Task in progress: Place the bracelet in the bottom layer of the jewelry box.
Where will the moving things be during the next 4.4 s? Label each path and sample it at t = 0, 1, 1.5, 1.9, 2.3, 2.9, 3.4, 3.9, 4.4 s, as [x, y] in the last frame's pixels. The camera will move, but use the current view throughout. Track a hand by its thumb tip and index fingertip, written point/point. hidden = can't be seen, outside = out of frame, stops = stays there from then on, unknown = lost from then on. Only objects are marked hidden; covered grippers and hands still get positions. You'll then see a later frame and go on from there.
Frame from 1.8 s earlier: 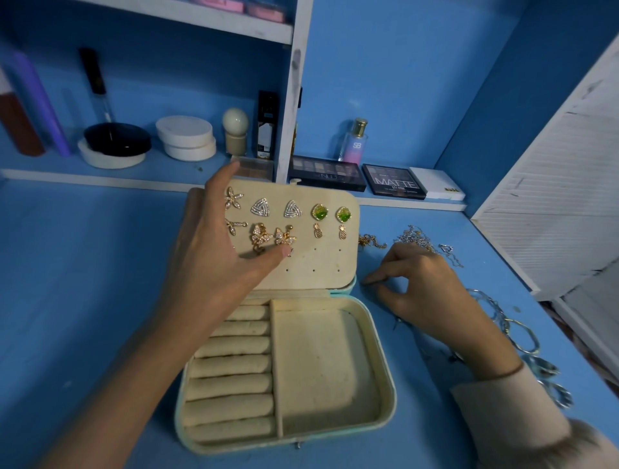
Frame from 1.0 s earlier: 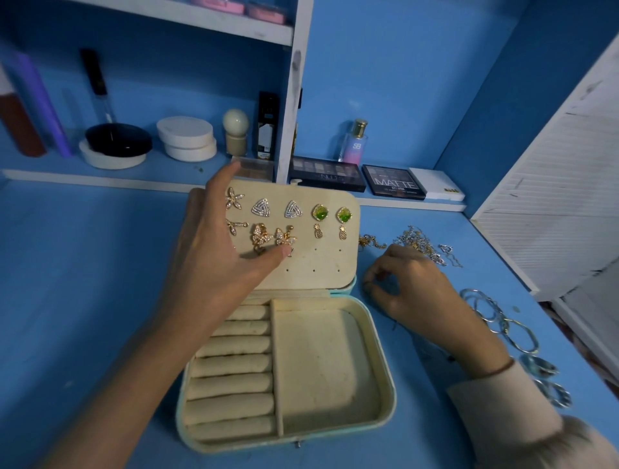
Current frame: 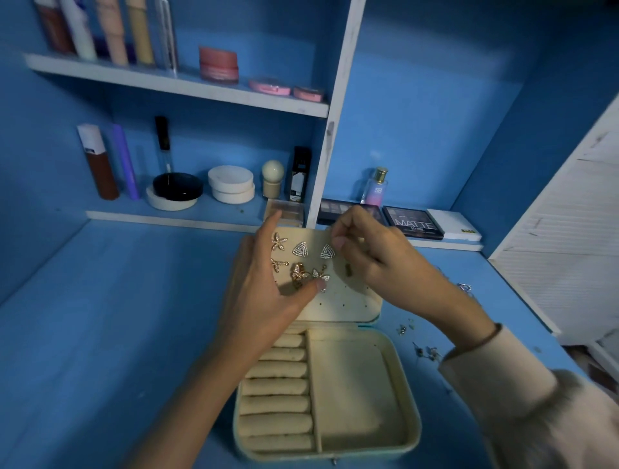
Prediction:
cream earring holder panel: [324, 276] [323, 289] [313, 360] [320, 362] [315, 363] stops
left hand: [323, 280]/[278, 208] [297, 310]/[331, 297] [300, 356]/[318, 318] [334, 442]/[329, 332] [332, 455]/[330, 333] [334, 459]/[334, 344] [332, 447]/[332, 342] [333, 445]/[332, 341] [334, 440]/[333, 340]
right hand: [335, 241]/[335, 241] [361, 287]/[360, 290] [390, 429]/[385, 427] [344, 308]/[345, 318] [336, 318]/[333, 329] [334, 318]/[331, 327] [327, 324]/[326, 331] [327, 324]/[326, 332] [328, 330]/[324, 333]

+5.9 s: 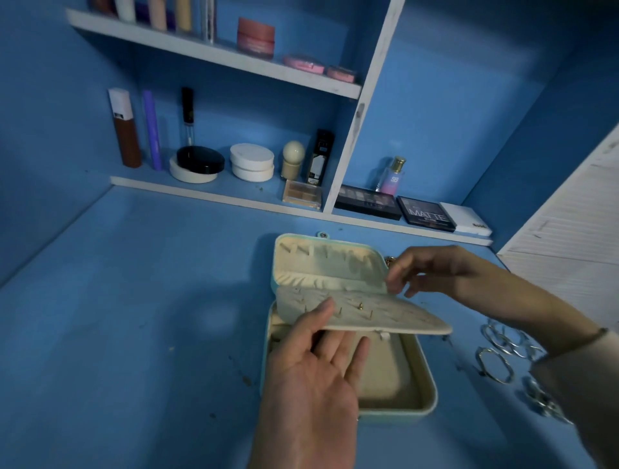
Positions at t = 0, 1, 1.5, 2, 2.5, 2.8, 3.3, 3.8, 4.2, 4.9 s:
cream earring holder panel: [358, 310] [343, 251] [337, 252] stops
tiny silver ball stud: hidden hidden [460, 367] [460, 367] [462, 372] [459, 367] [439, 353] stops
left hand: [379, 352]/[352, 287] [280, 243]/[275, 207] [280, 253]/[289, 216] stops
right hand: [408, 286]/[388, 287] [397, 263]/[387, 251] [428, 289]/[416, 281] [468, 350]/[460, 346] [456, 379]/[464, 370] [451, 372]/[459, 367] [436, 355]/[443, 357] [459, 322]/[441, 320] [452, 332]/[439, 328] [444, 311]/[445, 313]

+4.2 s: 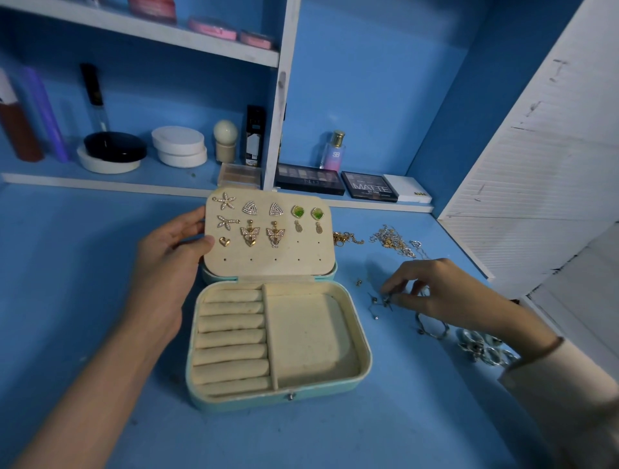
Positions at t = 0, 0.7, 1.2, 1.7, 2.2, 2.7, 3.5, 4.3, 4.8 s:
cream earring holder panel: [270, 233] [269, 234] [268, 233] [267, 232] [266, 232] [267, 232] [275, 230] [286, 246] [286, 297]
small silver stud earring: hidden [384, 275] [299, 243] [298, 241] [300, 243] [296, 242] [300, 243] hidden hidden
left hand: [213, 240]/[210, 196] [212, 242]/[213, 199] [211, 240]/[212, 198] [214, 238]/[211, 199] [214, 237]/[212, 199] [212, 238]/[211, 199] [208, 226]/[202, 191] [310, 273]/[319, 253] [311, 303]/[306, 275]
right hand: [393, 298]/[380, 295] [383, 279]/[382, 280] [303, 244]/[300, 242] [302, 244]/[297, 241] [311, 244]/[306, 247] [315, 248]/[300, 244] [335, 213]/[333, 196] [353, 243]/[356, 236] [389, 312]/[360, 298]

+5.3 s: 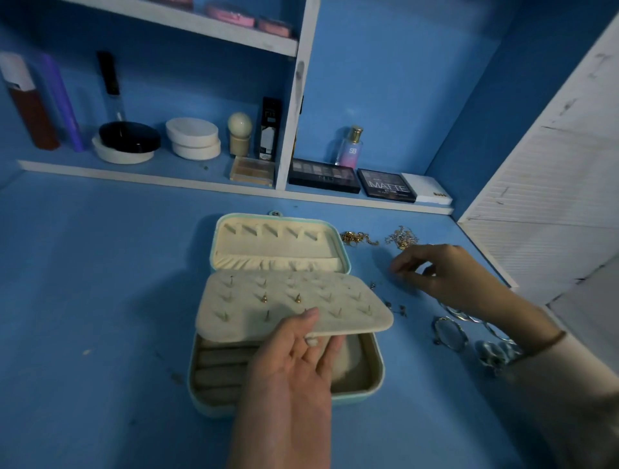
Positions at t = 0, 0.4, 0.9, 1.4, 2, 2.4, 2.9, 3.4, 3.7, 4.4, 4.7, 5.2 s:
cream earring holder panel: [293, 305] [292, 305] [293, 304] [293, 304] [287, 303] [287, 302] [290, 304] [292, 304] [290, 304] [293, 304] [291, 305] [290, 271]
left hand: [319, 319]/[317, 293] [350, 339]/[329, 300] [355, 336]/[326, 300] [343, 330]/[325, 305] [360, 346]/[329, 297] [338, 336]/[327, 297] [326, 326]/[320, 292] [330, 325]/[312, 288] [335, 320]/[308, 282] [338, 327]/[311, 286] [324, 321]/[308, 282] unknown
right hand: [399, 276]/[389, 274] [390, 276]/[384, 275] [383, 275]/[381, 276] [387, 272]/[383, 272] [329, 275]/[323, 278] [327, 276]/[318, 279] [324, 278]/[316, 281] [323, 281]/[315, 282] [322, 284]/[316, 286] [327, 283]/[317, 289] [325, 286]/[320, 291] [381, 279]/[357, 275]

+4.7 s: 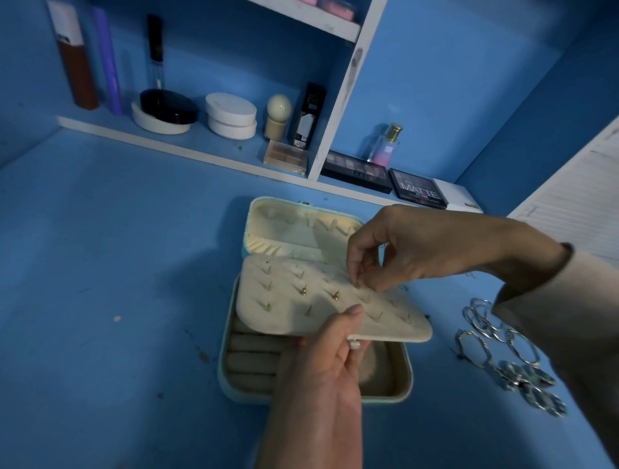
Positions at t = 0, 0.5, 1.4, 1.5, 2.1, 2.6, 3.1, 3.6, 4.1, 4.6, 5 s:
cream earring holder panel: [330, 299] [327, 264] [324, 220] [325, 220] [319, 222] [316, 221] [319, 221] stops
small dark stud earring: [460, 357] [460, 357] [460, 357] [460, 357] [460, 357] [464, 357] [411, 273] [373, 247] [367, 240] stops
right hand: [361, 284]/[356, 289] [414, 284]/[393, 277] [389, 241]/[383, 248] [387, 241]/[382, 247] [432, 293]/[424, 293] [459, 364]/[457, 355] [411, 274]/[414, 278] [377, 250]/[375, 247] [371, 241]/[372, 240] [413, 247]/[402, 242] [414, 279]/[408, 280]

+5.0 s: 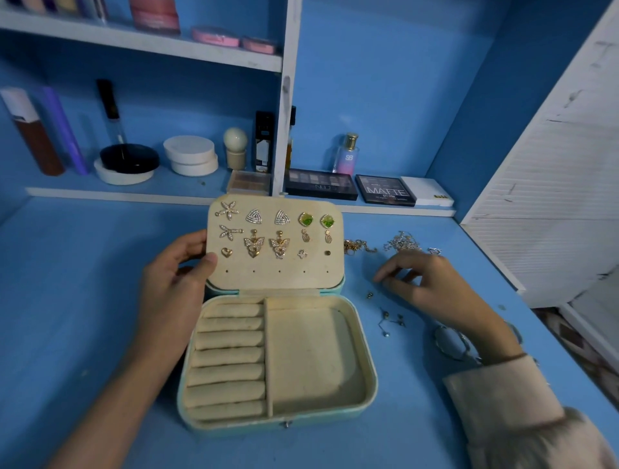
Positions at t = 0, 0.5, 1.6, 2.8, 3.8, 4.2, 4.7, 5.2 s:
cream earring holder panel: [276, 243] [275, 244] [275, 243] [279, 241] [284, 284] [281, 311] [277, 317] [277, 316]
left hand: [213, 254]/[222, 231] [214, 253]/[221, 230] [214, 253]/[221, 229] [340, 287]/[349, 265] [326, 290]/[336, 269] [355, 343]/[356, 307] [348, 357]/[345, 323] [349, 356]/[352, 322]
right hand: [383, 281]/[375, 284] [359, 294]/[368, 292] [360, 294]/[360, 293] [340, 203]/[340, 209] [404, 260]/[393, 264] [400, 254]/[400, 259] [349, 283]/[346, 285] [345, 286]/[338, 289]

